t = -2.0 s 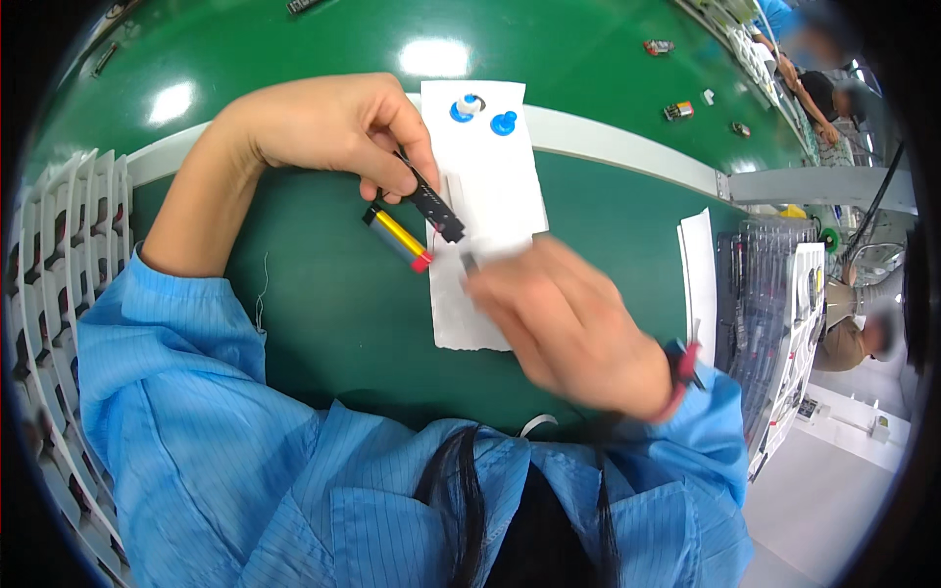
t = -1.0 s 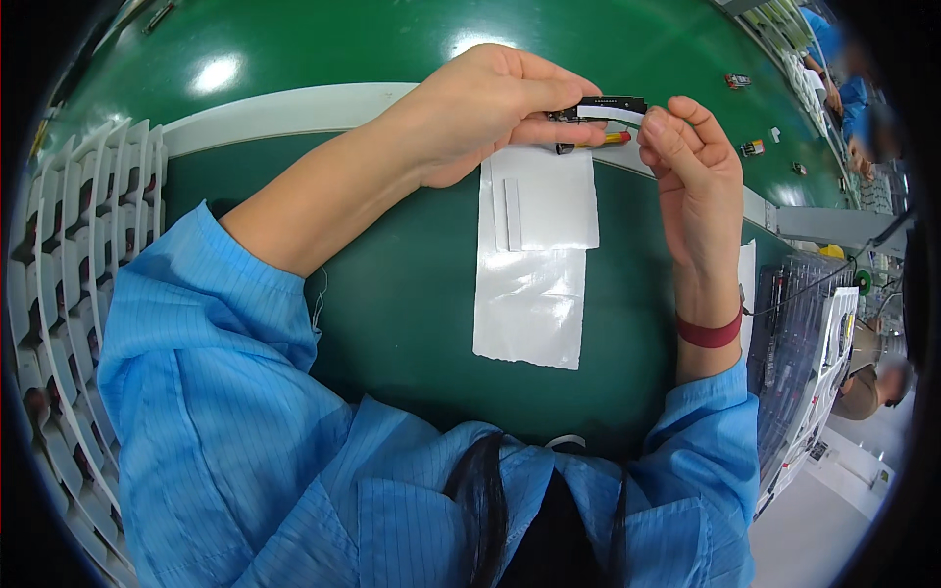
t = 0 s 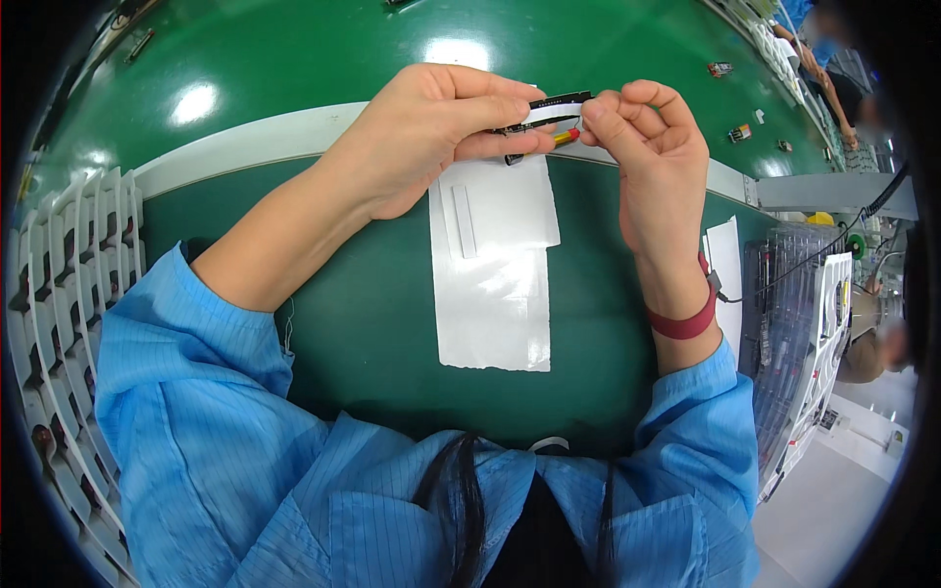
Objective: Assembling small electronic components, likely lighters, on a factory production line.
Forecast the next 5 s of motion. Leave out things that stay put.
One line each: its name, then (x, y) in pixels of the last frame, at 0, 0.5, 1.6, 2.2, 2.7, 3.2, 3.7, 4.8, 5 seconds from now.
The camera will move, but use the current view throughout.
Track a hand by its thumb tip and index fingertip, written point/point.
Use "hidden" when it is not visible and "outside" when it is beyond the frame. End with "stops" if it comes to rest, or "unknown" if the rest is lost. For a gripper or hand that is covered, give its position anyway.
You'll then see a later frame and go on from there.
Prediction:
black circuit board with wired battery: (547, 112) (550, 153) (562, 170) (557, 163) (563, 163) (549, 102) (548, 121) (569, 136) (573, 136)
white-backed adhesive strip: (554, 112) (564, 148) (585, 154) (584, 144) (590, 146) (740, 71) stops
left hand: (523, 100)/(542, 102) (544, 111)/(568, 138) (575, 150)/(582, 165) (580, 156)/(583, 162) (581, 153)/(587, 157) (536, 89)/(583, 100) (534, 114)/(573, 120) (562, 154)/(573, 117) (566, 160)/(580, 118)
right hand: (599, 106)/(620, 94) (610, 132)/(613, 100) (593, 141)/(603, 123) unknown

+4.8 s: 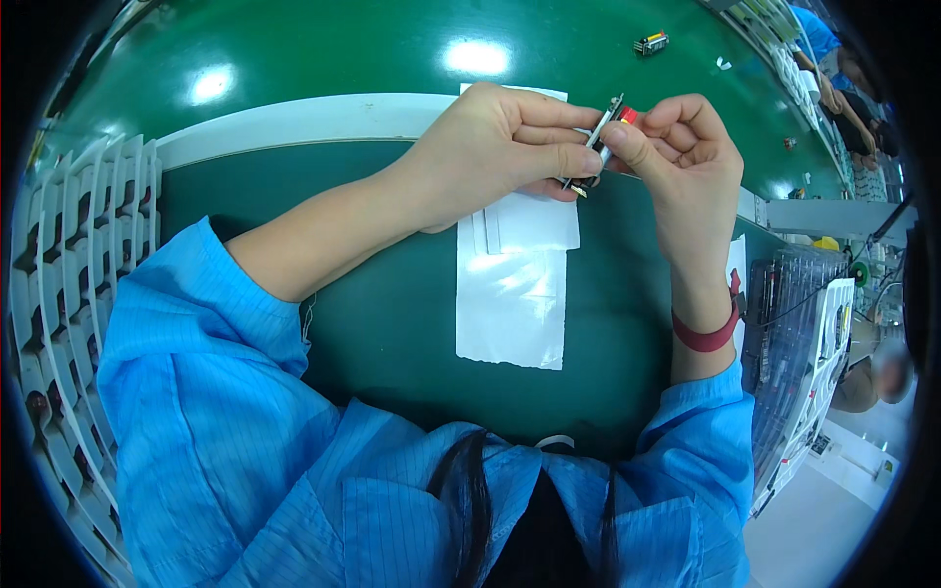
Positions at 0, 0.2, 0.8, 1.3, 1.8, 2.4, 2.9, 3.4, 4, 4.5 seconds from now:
black circuit board with wired battery: (598, 144) (601, 145) (616, 131) (647, 95) (696, 95) stops
black circuit board with wired battery: hidden hidden hidden outside outside hidden hidden hidden hidden (506, 355)
left hand: (592, 161)/(602, 126) (595, 166)/(609, 128) (602, 193)/(605, 151) (609, 198)/(609, 151) outside (558, 284)/(588, 269) (582, 273)/(599, 254) (590, 265)/(601, 251) (622, 222)/(629, 215) (569, 211)/(611, 179)
right hand: (614, 126)/(646, 123) (614, 127)/(646, 123) (613, 119)/(629, 88) (664, 75)/(659, 67) (608, 137)/(605, 127) (812, 298)/(817, 280) (813, 337)/(825, 327) (822, 319)/(822, 317) (877, 344)/(884, 338) (631, 169)/(635, 169)

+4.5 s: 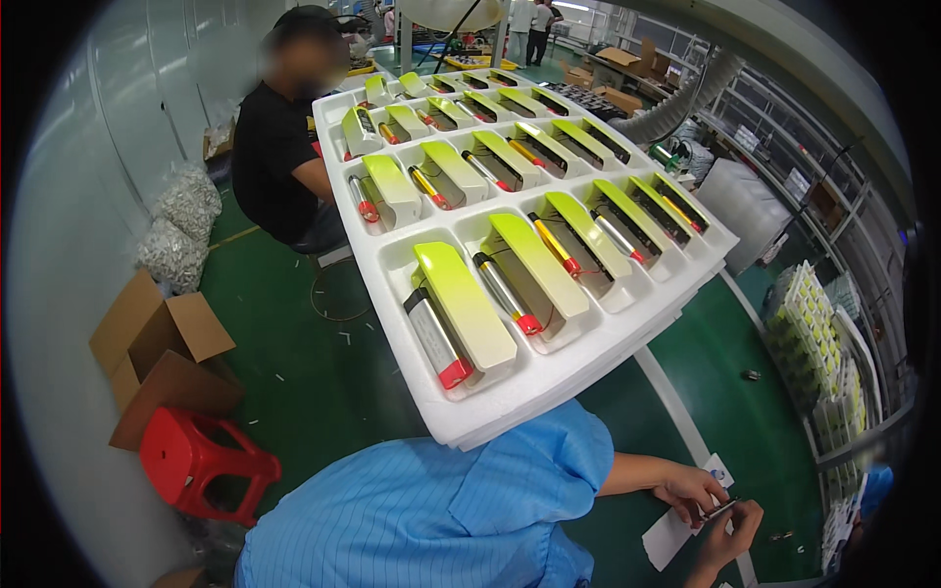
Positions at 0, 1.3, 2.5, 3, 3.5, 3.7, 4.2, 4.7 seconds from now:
black circuit board with wired battery: (716, 512) (741, 491) (742, 499) (732, 473) (732, 461) (723, 487) (724, 476) (732, 495)
white-backed adhesive strip: (686, 500) (686, 500) (686, 500) hidden hidden hidden (725, 489) (718, 494)
left hand: (714, 510)/(726, 512) (722, 493)/(741, 480) (724, 476)/(727, 475) (722, 467)/(727, 464) (727, 455)/(731, 452) (718, 479)/(723, 480) (714, 475)/(714, 483) (714, 479)/(712, 488)
right hand: (734, 511)/(737, 509) (736, 506)/(740, 499) (743, 503)/(744, 499) (694, 506)/(698, 496) (697, 517)/(702, 510) (726, 526)/(736, 519) (742, 500)/(747, 492) (729, 502)/(734, 500)

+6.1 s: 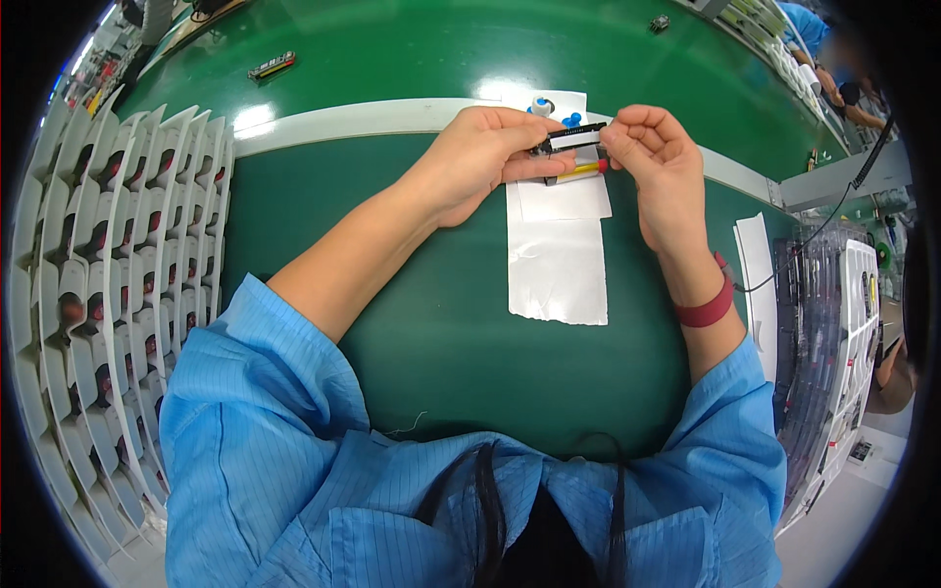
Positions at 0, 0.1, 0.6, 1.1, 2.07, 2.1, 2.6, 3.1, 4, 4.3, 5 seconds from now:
black circuit board with wired battery: (570, 141) (574, 140) (579, 139) (585, 160) (579, 168) (582, 164) (585, 134) (569, 121) (595, 149) stops
white-backed adhesive strip: (575, 140) (577, 140) (580, 139) (591, 159) (581, 168) (584, 163) (662, 97) (800, 161) stops
left hand: (547, 126)/(564, 136) (554, 129)/(567, 138) (565, 143)/(568, 141) (590, 168)/(586, 179) (589, 155)/(598, 179) (587, 150)/(599, 173) (574, 132)/(597, 137) (547, 99)/(587, 107) (581, 163)/(590, 147) (581, 164)/(593, 149) (589, 176)/(597, 158)
right hand: (609, 132)/(616, 117) (610, 132)/(618, 118) (605, 132)/(622, 115) (611, 146)/(613, 132) (612, 164)/(615, 145) (610, 159)/(616, 141) (678, 121)/(683, 104) (631, 124)/(608, 84) (611, 130)/(626, 103) (605, 131)/(628, 111) (602, 134)/(632, 127)

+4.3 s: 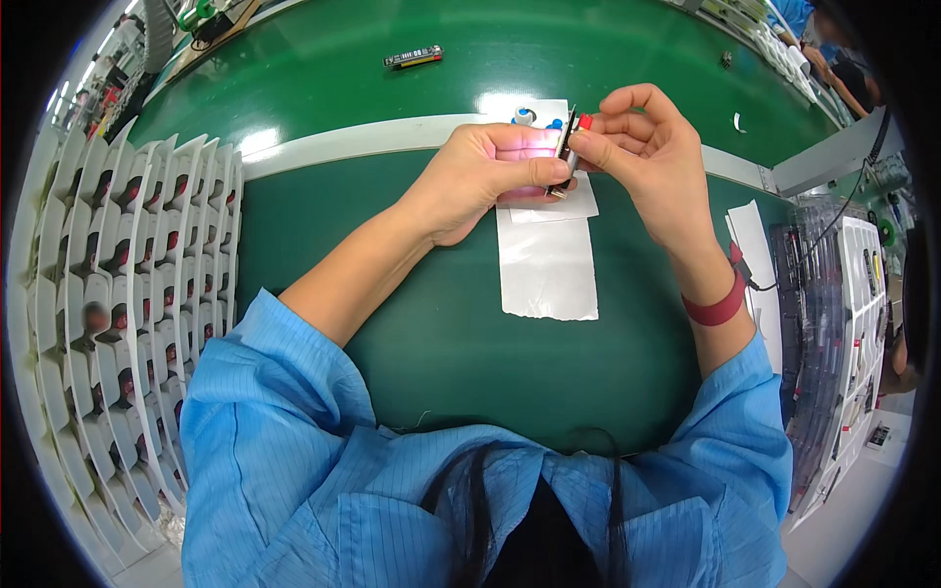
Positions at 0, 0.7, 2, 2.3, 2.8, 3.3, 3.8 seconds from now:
black circuit board with wired battery: (568, 153) (580, 155) (561, 159) (531, 129) (622, 94) (662, 88) (662, 88)
pair of blue magnetic pins: (538, 121) (538, 121) (538, 121) (538, 121) (538, 121) (530, 114) (697, 195)
left hand: (560, 168)/(573, 153) (569, 178)/(577, 161) (560, 170)/(565, 164) (532, 129)/(554, 142) (575, 226)/(595, 172) (591, 279)/(608, 215) (627, 350)/(665, 302)
right hand: (578, 135)/(601, 113) (576, 137)/(606, 128) (587, 127)/(585, 110) (630, 95)/(588, 112) (637, 72)/(637, 87) (520, 128)/(534, 118) (665, 194)/(682, 170)

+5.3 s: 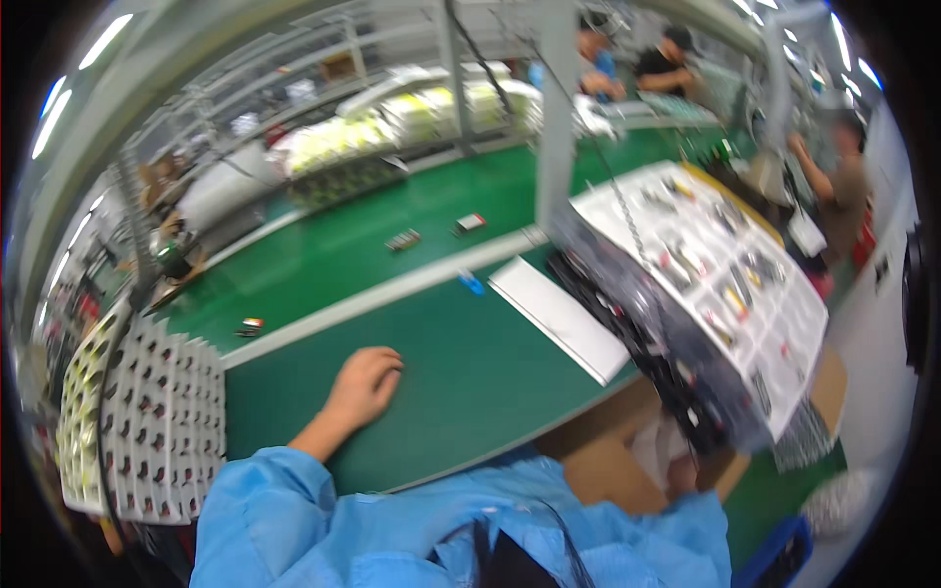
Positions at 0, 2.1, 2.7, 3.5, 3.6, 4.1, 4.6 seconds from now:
pair of blue magnetic pins: (470, 282) (470, 282) (470, 282) (470, 282) (470, 282) (471, 272) (339, 290)
stack of white adhesive sheets: (559, 318) (559, 318) (553, 330) (451, 398) (438, 389) (369, 317) (369, 325)
curled white backing scrap: (566, 328) (566, 330) (445, 246) stops
right hand: (660, 475)/(660, 470) (549, 328)/(551, 325) (517, 279)/(511, 258) (403, 340)/(406, 329) (382, 333)/(384, 321) (464, 275)/(481, 270) (338, 302)/(348, 291)

